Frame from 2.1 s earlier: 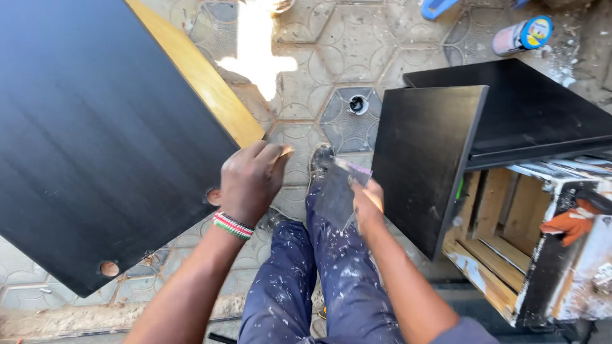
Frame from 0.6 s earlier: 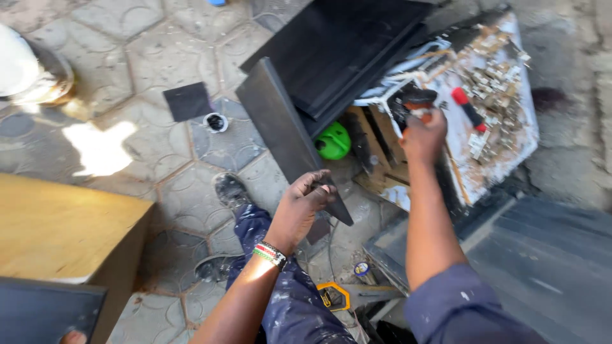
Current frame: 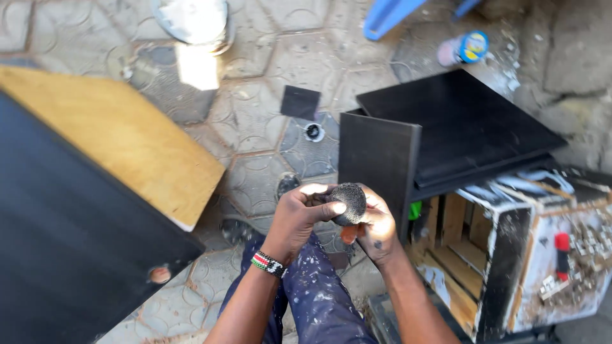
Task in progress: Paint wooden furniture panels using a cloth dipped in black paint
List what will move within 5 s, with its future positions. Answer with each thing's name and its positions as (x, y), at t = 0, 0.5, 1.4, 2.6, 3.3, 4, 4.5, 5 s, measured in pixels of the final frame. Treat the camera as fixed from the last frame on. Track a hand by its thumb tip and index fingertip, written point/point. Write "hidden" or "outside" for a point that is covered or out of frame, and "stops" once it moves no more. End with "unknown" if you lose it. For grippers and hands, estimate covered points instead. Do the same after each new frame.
orange cloth pad stained with black paint: (349, 208) (174, 156) outside (235, 15) (213, 38) (195, 57) (186, 51) (186, 51)
round metal paint can lid: (191, 15) (191, 15) outside (236, 31) (196, 43) stops
left hand: (344, 208)/(335, 186) (225, 159)/(246, 166) (180, 37)/(169, 34) (243, 92)/(248, 91) (226, 98)/(228, 95) (204, 94)/(217, 97) (194, 97)/(210, 93) (200, 96)/(216, 92)
right hand: (341, 206)/(342, 191) (248, 163)/(247, 144) outside (257, 19)/(273, 6) (240, 56)/(238, 44) (221, 59)/(223, 60) (219, 52)/(223, 55) (218, 51)/(218, 49)

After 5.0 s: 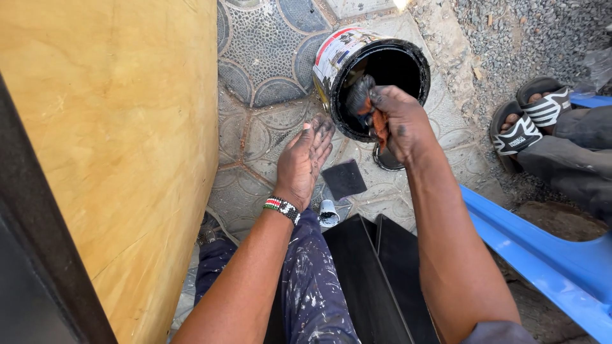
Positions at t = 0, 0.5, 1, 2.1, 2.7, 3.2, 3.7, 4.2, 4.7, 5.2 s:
orange cloth pad stained with black paint: (366, 105) (352, 117) (349, 99) (350, 107) (323, 138) (281, 189) (161, 239) outside (104, 153) hidden
large black panel with two hinge holes: (33, 268) (33, 268) (33, 268) (33, 268) (33, 268) (33, 268) outside outside hidden hidden
left hand: (304, 124)/(316, 117) (306, 121)/(317, 115) (303, 125)/(317, 116) (300, 123)/(311, 116) (271, 241)/(266, 252) (116, 195)/(63, 200) outside unknown
right hand: (373, 100)/(373, 94) (356, 114)/(357, 101) (352, 108)/(355, 89) (358, 112)/(361, 95) (335, 120)/(333, 128) (311, 181)/(275, 187) (158, 247)/(165, 234) outside (125, 168)/(106, 148) unknown

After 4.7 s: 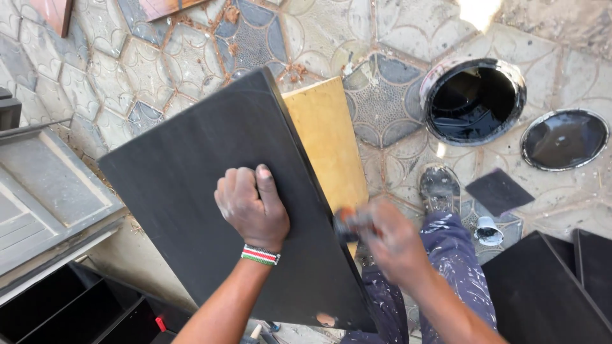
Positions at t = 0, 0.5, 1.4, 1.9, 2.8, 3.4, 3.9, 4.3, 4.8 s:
orange cloth pad stained with black paint: (350, 225) (285, 77) (368, 247) (258, 63) (402, 310) (342, 116) (377, 204) (527, 169) (534, 113)
large black panel with two hinge holes: (239, 210) (227, 209) (232, 212) (212, 220) (250, 221) (242, 209) (239, 211) (340, 243) (340, 243)
left hand: (261, 167)/(263, 188) (264, 169)/(260, 191) (270, 170)/(268, 189) (263, 186)/(266, 201) (272, 174)/(270, 179) (298, 182)/(292, 201) (296, 189)/(291, 205) (512, 311)/(504, 324) (541, 261)/(521, 240)
right hand: (358, 230)/(351, 222) (285, 74)/(287, 60) (375, 251)/(374, 247) (270, 83)/(267, 66) (404, 310)/(409, 299) (337, 109)/(341, 96) (370, 196)/(380, 194) (520, 171)/(536, 162) (538, 110)/(534, 106)

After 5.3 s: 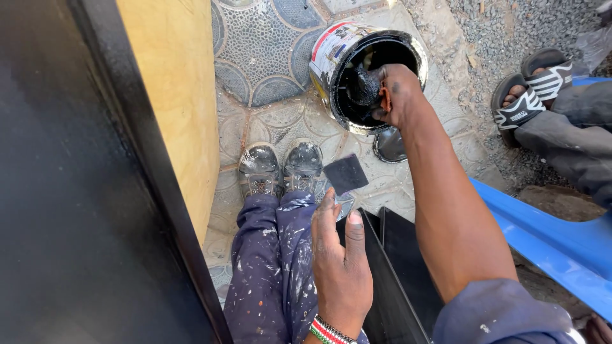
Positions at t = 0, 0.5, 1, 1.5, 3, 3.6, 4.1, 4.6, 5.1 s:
orange cloth pad stained with black paint: (368, 88) (354, 91) (344, 91) (322, 200) (256, 303) outside (264, 321) outside (61, 50)
large black panel with two hinge holes: (81, 201) (81, 201) (81, 201) (81, 201) outside outside outside outside outside
left hand: (352, 214)/(333, 193) (351, 223)/(333, 198) (361, 251)/(340, 215) (272, 338)/(288, 343) (40, 100)/(7, 258) (74, 123)/(44, 269) (47, 95)/outside (76, 138)/(32, 295) (64, 148)/(54, 199)
right hand: (378, 76)/(375, 80) (354, 77)/(353, 79) (344, 71)/(346, 83) (333, 205)/(319, 171) (256, 312)/(259, 301) outside (278, 331)/(265, 315) outside (118, 77)/(113, 68)

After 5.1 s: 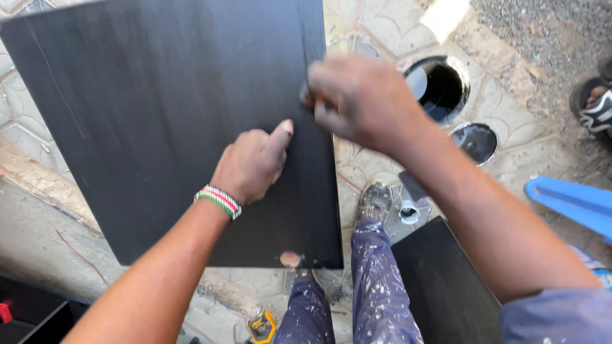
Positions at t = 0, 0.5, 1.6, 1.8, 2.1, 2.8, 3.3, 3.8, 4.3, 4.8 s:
orange cloth pad stained with black paint: (309, 96) (384, 275) (348, 109) outside outside (372, 260) (362, 252) (360, 236) (357, 100) (354, 176)
large black panel with two hinge holes: (186, 129) (231, 136) (203, 109) (201, 112) (206, 114) (232, 112) (230, 119) (219, 121) (195, 128) (197, 134)
left hand: (288, 137)/(276, 163) (311, 91)/(282, 151) (304, 121)/(279, 178) (302, 121)/(273, 177) (304, 120)/(277, 176) (309, 98)/(279, 162) (307, 107)/(280, 172) (303, 121)/(283, 184) (303, 114)/(279, 175) (297, 116)/(280, 163)
right hand: (320, 103)/(324, 99) (384, 274)/(377, 252) (341, 82)/(335, 91) outside outside (373, 267)/(376, 254) (361, 242)/(349, 234) (345, 220)/(341, 219) (339, 77)/(340, 84) outside

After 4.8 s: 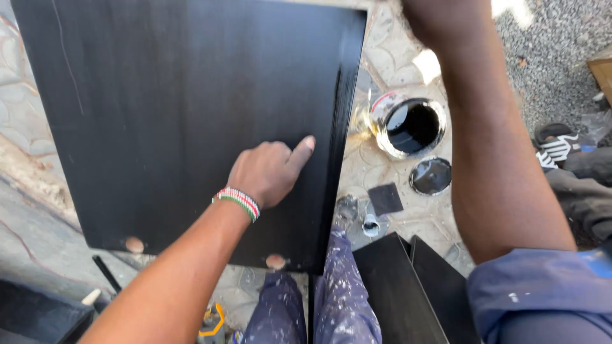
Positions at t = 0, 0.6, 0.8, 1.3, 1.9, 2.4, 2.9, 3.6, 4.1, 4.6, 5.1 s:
orange cloth pad stained with black paint: (340, 205) (319, 290) (349, 306) (336, 307) (347, 314) (404, 238) (402, 182) (413, 155) (402, 156) stops
large black panel with two hinge holes: (191, 129) (208, 150) (214, 156) (214, 156) (228, 149) (234, 151) (233, 131) (258, 150) stops
left hand: (307, 142)/(276, 181) (322, 135)/(298, 174) (295, 184)/(292, 227) (251, 261)/(259, 281) (192, 237)/(209, 235) (298, 280)/(286, 262) (326, 226)/(360, 211) (400, 230)/(386, 203) (393, 208)/(375, 189) (383, 206)/(371, 189) (381, 207)/(370, 191)
right hand: outside/(403, 3) (316, 297)/(328, 297) (357, 293)/(352, 286) (340, 281)/(327, 280) (358, 311)/(351, 278) (431, 226)/(400, 222) (418, 177)/(410, 133) (416, 153)/(421, 142) (408, 136)/(412, 138) (405, 151)/(402, 145) (408, 145)/(410, 149)

